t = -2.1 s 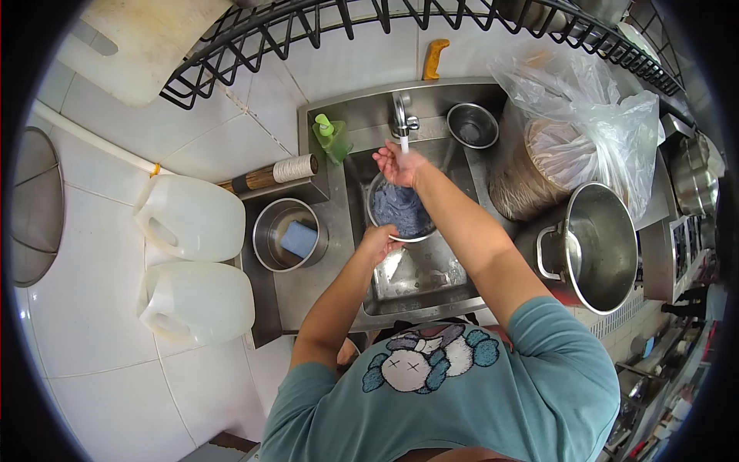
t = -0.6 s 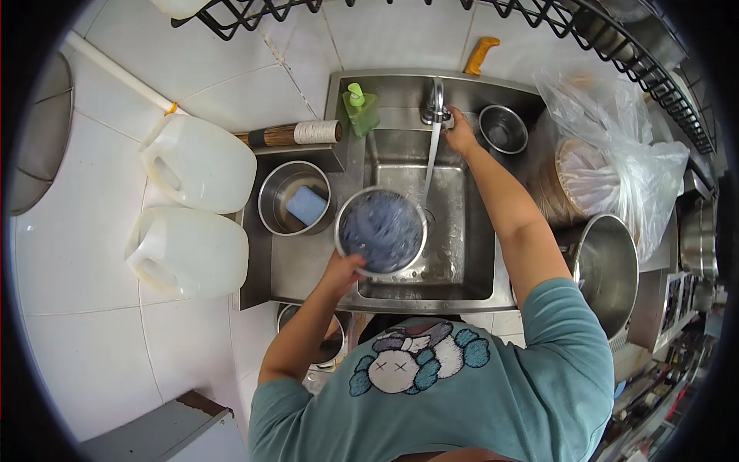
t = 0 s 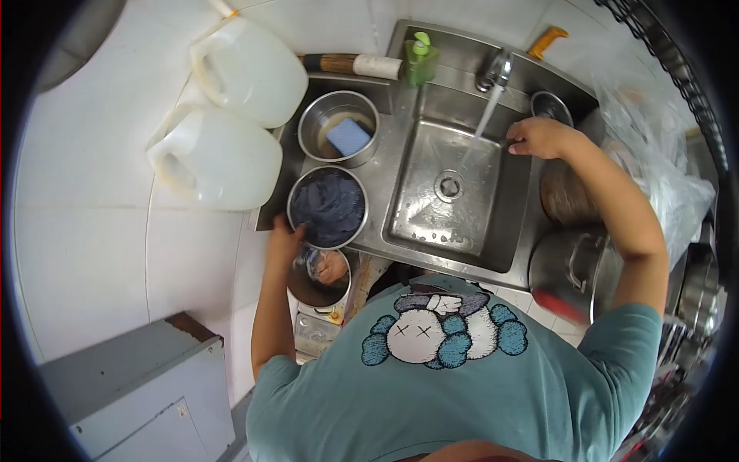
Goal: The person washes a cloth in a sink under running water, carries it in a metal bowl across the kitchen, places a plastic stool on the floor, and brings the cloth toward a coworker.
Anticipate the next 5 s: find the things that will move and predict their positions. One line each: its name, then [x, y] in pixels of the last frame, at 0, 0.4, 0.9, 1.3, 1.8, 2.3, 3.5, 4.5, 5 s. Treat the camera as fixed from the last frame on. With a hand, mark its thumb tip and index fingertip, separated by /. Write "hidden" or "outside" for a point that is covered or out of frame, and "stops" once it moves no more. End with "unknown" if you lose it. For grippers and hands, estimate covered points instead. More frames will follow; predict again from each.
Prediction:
blue-grey cloth: [328, 208] [356, 215] [356, 215] [356, 215] [356, 215] hidden [401, 210] [633, 372] [627, 408]
round metal bowl: [328, 208] [335, 207] [335, 207] [335, 207] [335, 207] [335, 207] [393, 206] [629, 358] [626, 404]
large two-handled steel pot: [583, 277] [583, 277] [601, 280] [556, 256] [476, 172] [469, 170] [520, 190] hidden hidden
left hand: [300, 229]/[291, 221] [479, 227]/[484, 209] [575, 241]/[569, 248] [521, 189]/[519, 197] [435, 103]/[432, 120] [451, 110]/[441, 126] [362, 239]/[359, 208] [632, 352]/[636, 344] [633, 395]/[636, 392]
right hand: [519, 155]/[517, 137] [675, 262]/[674, 262] [643, 293]/[629, 288] [611, 293]/[598, 289] [535, 216]/[527, 222] [502, 208]/[495, 209] [580, 287]/[585, 281] [487, 418]/[478, 419] [496, 413]/[492, 410]

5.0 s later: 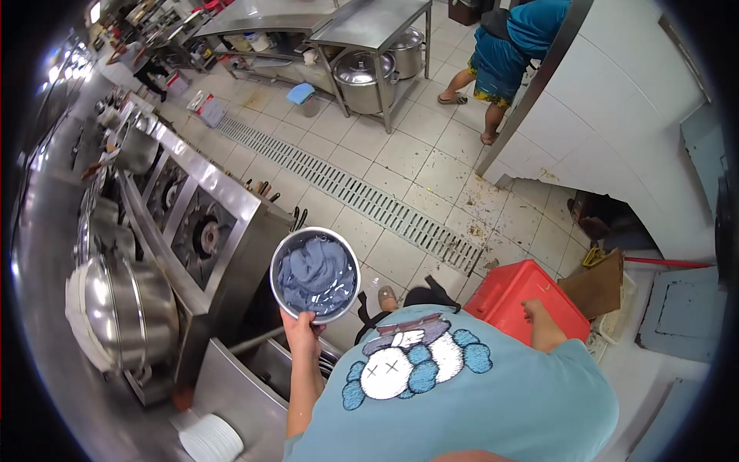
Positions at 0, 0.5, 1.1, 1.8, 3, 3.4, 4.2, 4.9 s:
blue-grey cloth: [315, 276] [343, 98] [385, 17] outside outside outside outside outside
round metal bowl: [315, 276] [341, 99] [385, 15] outside outside outside outside outside
left hand: [311, 315]/[291, 294] [330, 122]/[320, 113] [369, 23]/[366, 19] outside outside outside outside outside
right hand: [520, 301]/[521, 304] [496, 264]/[499, 270] [483, 126]/[487, 132] [496, 101]/[497, 104] [512, 26]/[513, 30] outside outside outside

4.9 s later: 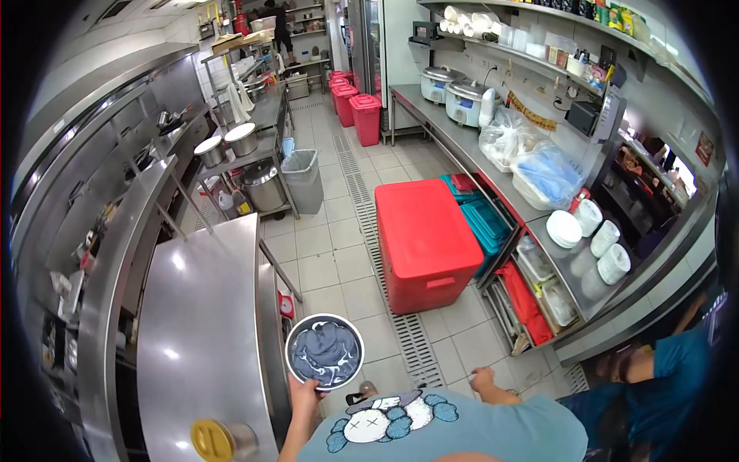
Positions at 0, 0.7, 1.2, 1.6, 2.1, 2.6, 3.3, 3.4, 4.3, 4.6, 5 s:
blue-grey cloth: [324, 352] [301, 189] [308, 144] [335, 118] [381, 99] [418, 98] [435, 97] [434, 97] hidden hidden hidden
round metal bowl: [324, 352] [300, 200] [308, 153] [334, 127] [381, 107] [420, 106] [436, 105] [436, 103] [436, 103] hidden hidden
left hand: [316, 383]/[303, 365] [291, 208]/[286, 203] [298, 155]/[295, 153] [324, 125]/[324, 123] [371, 102]/[373, 101] [410, 99]/[411, 98] [428, 98]/[426, 102] [424, 99]/[421, 103] [349, 151]/[342, 154] [343, 138]/[341, 141] [321, 127]/[318, 128]
right hand: [469, 378]/[473, 372] [412, 262]/[415, 264] [399, 223]/[401, 228] [397, 207]/[398, 213] [410, 166]/[411, 169] [409, 169]/[408, 172] [427, 110]/[428, 112] [427, 97]/[428, 98] [383, 102]/[384, 99] [379, 110]/[382, 111] [372, 110]/[375, 111]

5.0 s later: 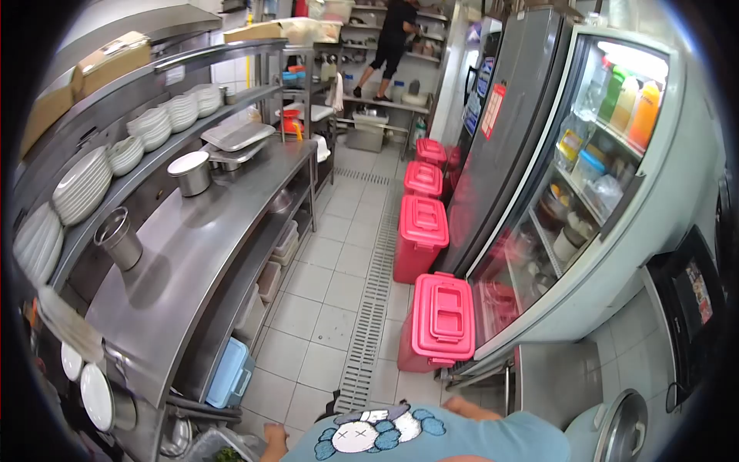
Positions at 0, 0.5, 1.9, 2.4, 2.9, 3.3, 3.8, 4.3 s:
brown plastic stool: hidden hidden hidden hidden hidden [431, 31] [385, 132] [359, 156]
left hand: [283, 426]/[277, 423] [291, 263]/[274, 251] [533, 8]/[532, 1] outside [480, 8]/outside [421, 14]/[412, 11] [379, 124]/[375, 132] [352, 147]/[349, 158]
right hand: [439, 408]/[445, 408] [405, 319]/[412, 324] [504, 148]/[519, 140] [504, 145]/[516, 139] [505, 143]/[517, 138] [501, 141]/[509, 136] [445, 137]/[452, 134] [384, 177]/[383, 176]

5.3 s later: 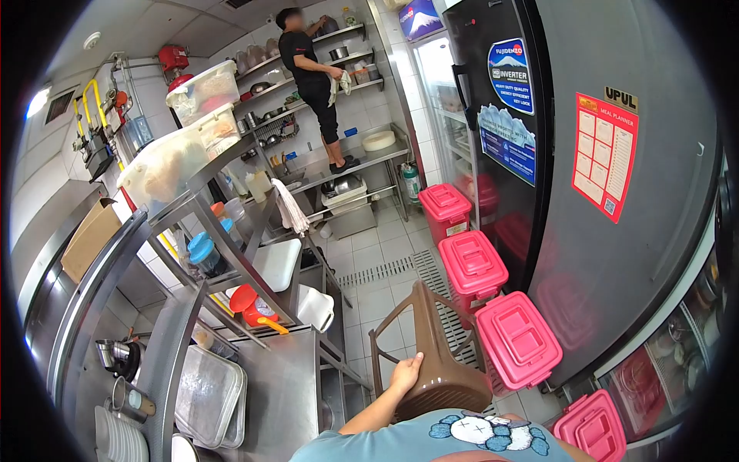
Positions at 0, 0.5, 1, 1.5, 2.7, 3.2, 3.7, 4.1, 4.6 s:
brown plastic stool: [433, 356] [423, 367] [415, 376] [408, 383] [459, 402] outside hidden hidden hidden
left hand: [420, 354]/[420, 362] [410, 366]/[409, 373] [408, 373]/[407, 381] [428, 413]/[417, 418] [458, 404]/[450, 404] outside unknown
right hand: [490, 434]/[486, 431] [521, 434]/[527, 429] [521, 443]/[525, 444] [521, 442]/[524, 444] outside unknown

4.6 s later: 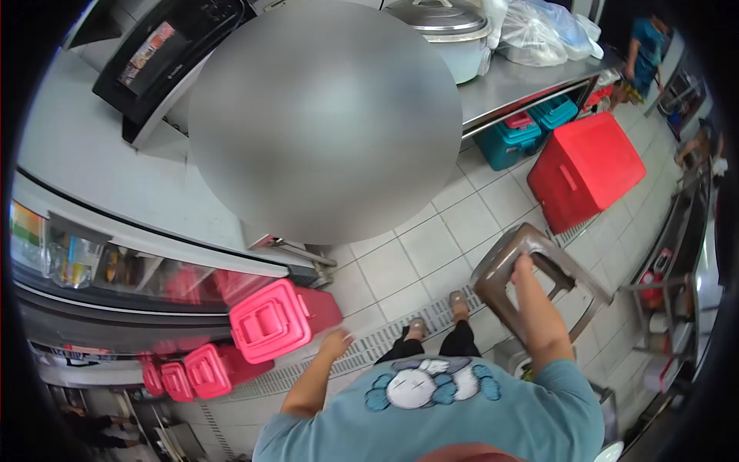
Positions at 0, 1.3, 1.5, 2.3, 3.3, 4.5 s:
blue-grey cloth: [419, 95] [419, 95] [419, 95] [421, 90] [411, 61] [420, 88]
brown plastic stool: [537, 283] [470, 208] stops
left hand: [353, 337]/[347, 334] [420, 174]/[415, 168] [425, 89]/[426, 82] [416, 76]/[413, 78] [404, 26]/[399, 29] [418, 72]/[422, 76]
right hand: [524, 251]/[515, 253] [521, 214]/[518, 218] [523, 214]/[520, 216] [468, 96]/[465, 96] [404, 76]/[413, 71] [408, 71]/[413, 77]

